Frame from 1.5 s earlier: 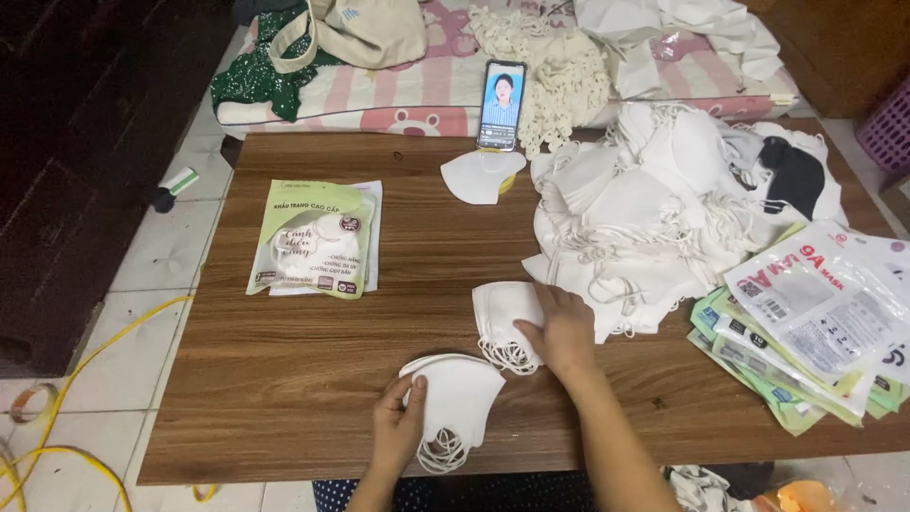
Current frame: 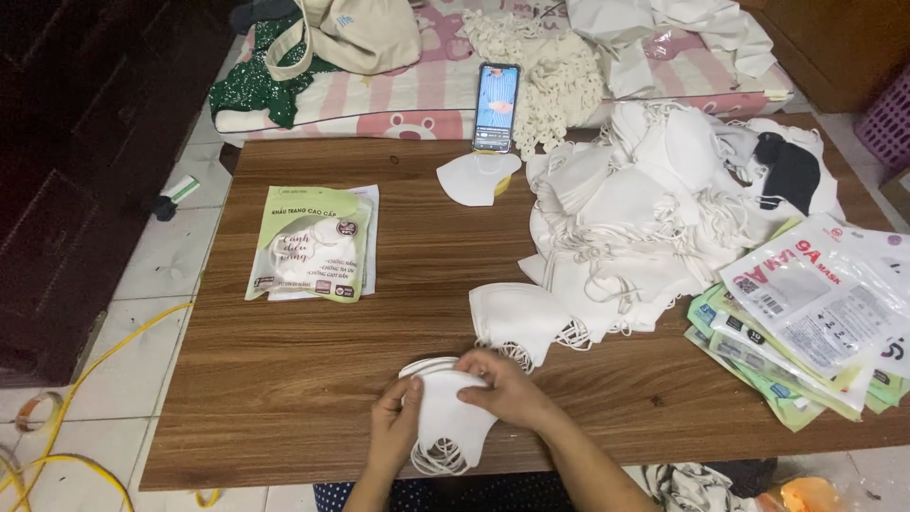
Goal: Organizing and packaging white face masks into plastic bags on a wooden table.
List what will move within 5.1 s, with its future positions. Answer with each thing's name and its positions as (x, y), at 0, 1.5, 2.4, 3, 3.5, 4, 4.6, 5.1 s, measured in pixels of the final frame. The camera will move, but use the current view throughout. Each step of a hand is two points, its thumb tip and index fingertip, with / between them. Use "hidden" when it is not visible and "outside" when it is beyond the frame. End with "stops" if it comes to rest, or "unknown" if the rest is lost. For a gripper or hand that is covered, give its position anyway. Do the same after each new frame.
white face mask: (512, 316) (505, 334) (463, 404) (463, 404) (462, 403) hidden hidden hidden
white face mask: hidden hidden (500, 313) (500, 313) (501, 313) (481, 371) (465, 400) (465, 400)
left hand: (417, 387)/(426, 380) (419, 386)/(425, 378) (426, 389)/(427, 379) (426, 390)/(428, 382) (433, 402)/(433, 372) (425, 391)/(434, 385) stops
right hand: (463, 397)/(457, 375) (530, 324)/(532, 311) (514, 321)/(518, 305) (520, 323)/(534, 289) (527, 318)/(534, 298) (499, 359)/(496, 340) (510, 319)/(519, 297) (512, 324)/(527, 289)

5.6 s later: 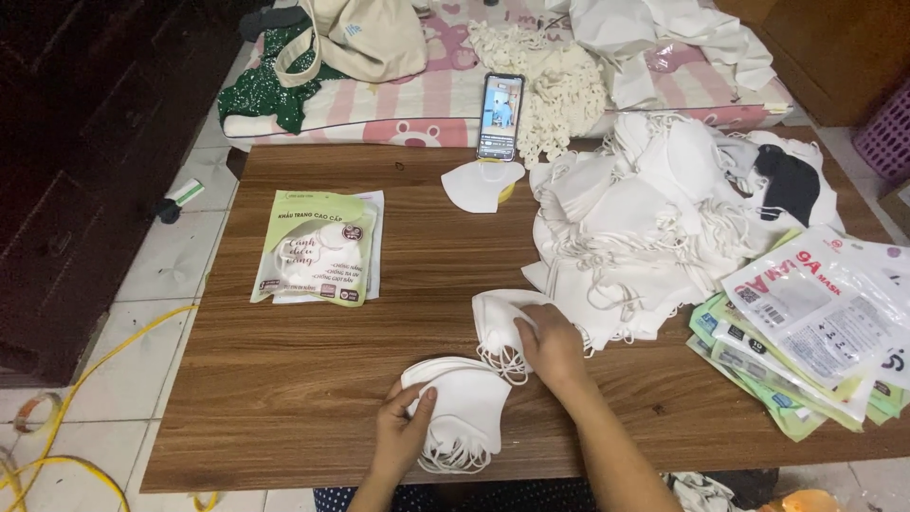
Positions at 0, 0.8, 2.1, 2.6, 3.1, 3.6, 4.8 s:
white face mask: (502, 319) (460, 403) (466, 400) hidden hidden hidden hidden
white face mask: hidden (511, 319) (502, 320) (500, 354) (463, 395) (459, 396) hidden
white face mask: hidden hidden hidden hidden (511, 317) (511, 317) (462, 401)
right hand: (522, 324)/(522, 311) (475, 390)/(473, 384) (524, 319)/(524, 306) (535, 339)/(536, 321) (490, 376)/(488, 362) (485, 378)/(483, 367) (485, 363)/(481, 359)

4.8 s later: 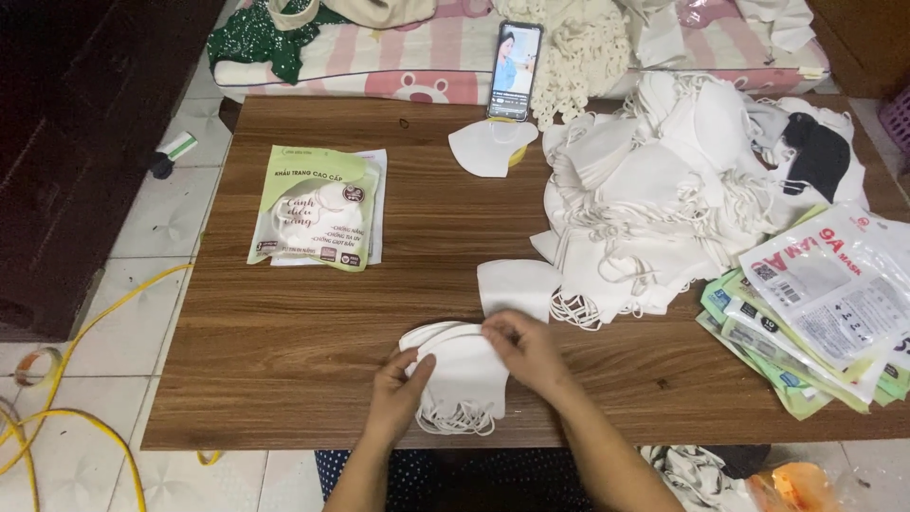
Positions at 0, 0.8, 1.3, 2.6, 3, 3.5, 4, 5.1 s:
small stack of white face masks: hidden hidden hidden hidden hidden hidden (392, 378) (498, 294)
white face mask: (515, 287) (505, 289) (487, 341) (467, 370) hidden hidden hidden hidden
white face mask: hidden hidden (515, 279) (505, 291) (474, 372) (464, 384) hidden hidden
left hand: (430, 363)/(430, 356) (433, 363)/(433, 355) (431, 362)/(434, 357) (429, 363)/(431, 357) (431, 368)/(436, 353) (437, 371)/(422, 335) (359, 372)/(367, 341) (436, 372)/(440, 352)
right hand: (488, 334)/(485, 330) (524, 276)/(527, 259) (511, 318)/(508, 308) (534, 285)/(534, 276) (509, 344)/(505, 339) (484, 356)/(480, 349) (443, 405)/(436, 379) (504, 291)/(522, 253)

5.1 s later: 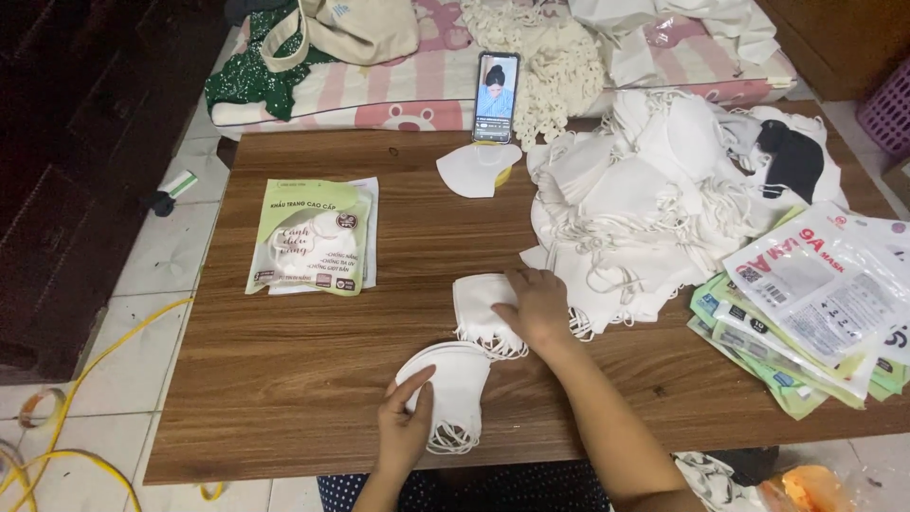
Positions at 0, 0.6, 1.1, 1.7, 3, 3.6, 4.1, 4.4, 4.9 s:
stack of white face masks: (449, 391) (442, 405) (446, 399) (451, 398) (452, 399) (453, 400) (447, 411) (448, 402) (453, 401)
white face mask: (483, 303) (481, 360) (452, 395) (457, 394) hidden hidden hidden hidden hidden
white face mask: hidden (490, 299) (490, 299) (482, 305) (457, 396) (458, 395) hidden hidden hidden
white face mask: hidden hidden hidden hidden (492, 298) (479, 301) (475, 357) (455, 396) (458, 395)
left hand: (431, 391)/(434, 371) (424, 389)/(431, 378) (421, 387)/(426, 376) (424, 388)/(430, 379) (421, 385)/(429, 377) (423, 386)/(429, 376) (421, 386)/(429, 377) (407, 385)/(424, 398) (421, 387)/(427, 378)
right hand: (494, 307)/(511, 269) (499, 329)/(495, 322) (467, 349)/(464, 348) (497, 315)/(511, 277) (480, 335)/(480, 322) (499, 309)/(506, 274) (501, 336)/(501, 326) (472, 371)/(472, 367) (493, 315)/(499, 289)

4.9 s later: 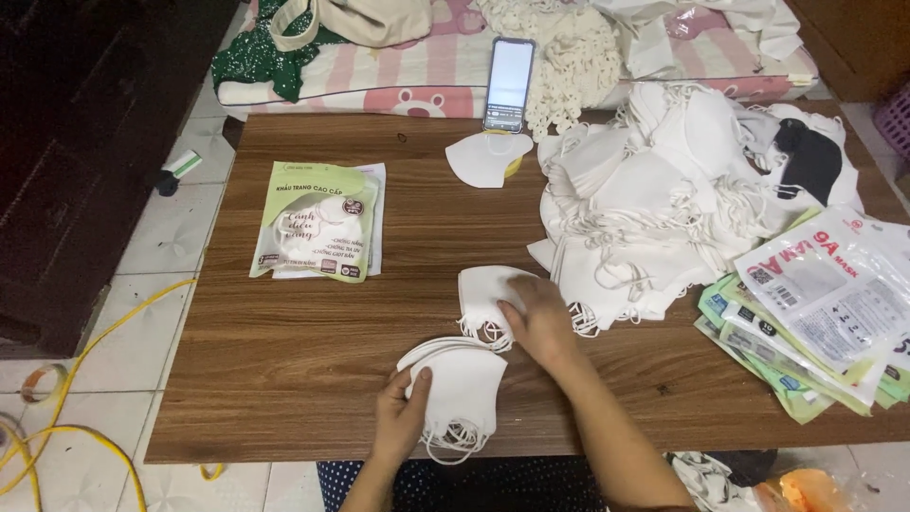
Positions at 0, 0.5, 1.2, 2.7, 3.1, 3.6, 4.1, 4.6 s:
white face mask: (486, 293) (489, 293) (472, 357) (467, 387) hidden hidden hidden hidden
white face mask: hidden hidden (500, 289) (497, 295) (464, 387) stops
right hand: (501, 306)/(508, 280) (499, 306)/(519, 263) (507, 337)/(506, 325) (526, 294)/(529, 283) (485, 370)/(478, 359) (503, 299)/(519, 260) (504, 305)/(514, 265) (525, 302)/(525, 288)

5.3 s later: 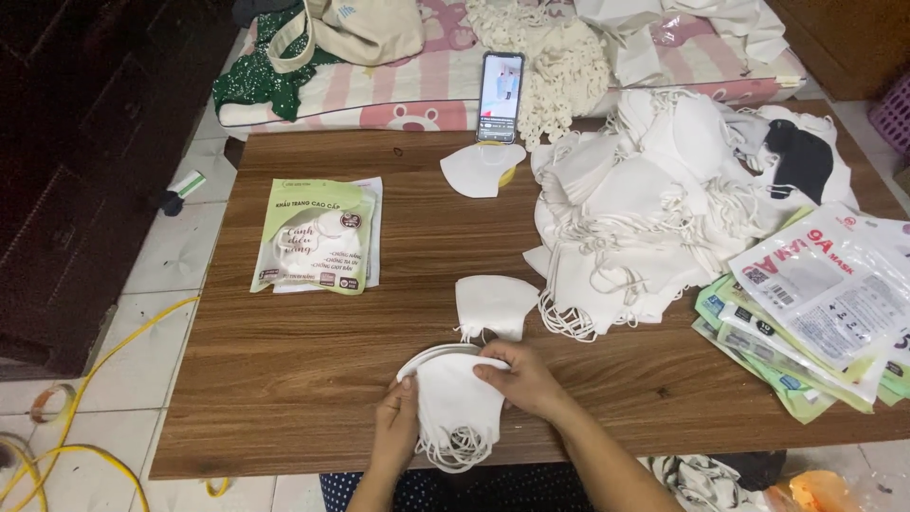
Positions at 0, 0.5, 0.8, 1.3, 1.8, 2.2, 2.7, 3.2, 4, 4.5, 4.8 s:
white face mask: (493, 303) (493, 303) (493, 303) (480, 302) (491, 295) (463, 383) (460, 395) (466, 392) (467, 393) hidden hidden
white face mask: hidden hidden hidden hidden hidden (489, 303) (489, 303) (489, 303) (482, 305) (462, 387) (462, 390)
left hand: (411, 383)/(425, 379) (424, 387)/(433, 382) (425, 387)/(433, 382) (426, 388)/(433, 379) (425, 387)/(433, 380) (422, 384)/(434, 382) (425, 387)/(434, 385) (427, 389)/(434, 382) (428, 390)/(435, 383) (419, 385)/(431, 382) (430, 389)/(436, 381)
right hand: (478, 371)/(476, 369) (478, 357)/(480, 358) (496, 303)/(506, 268) (496, 306)/(504, 268) (520, 290)/(523, 276) (485, 362)/(484, 362) (476, 375)/(476, 369) (499, 303)/(505, 287) (505, 296)/(505, 285) (482, 361)/(479, 360) (480, 347)/(477, 345)

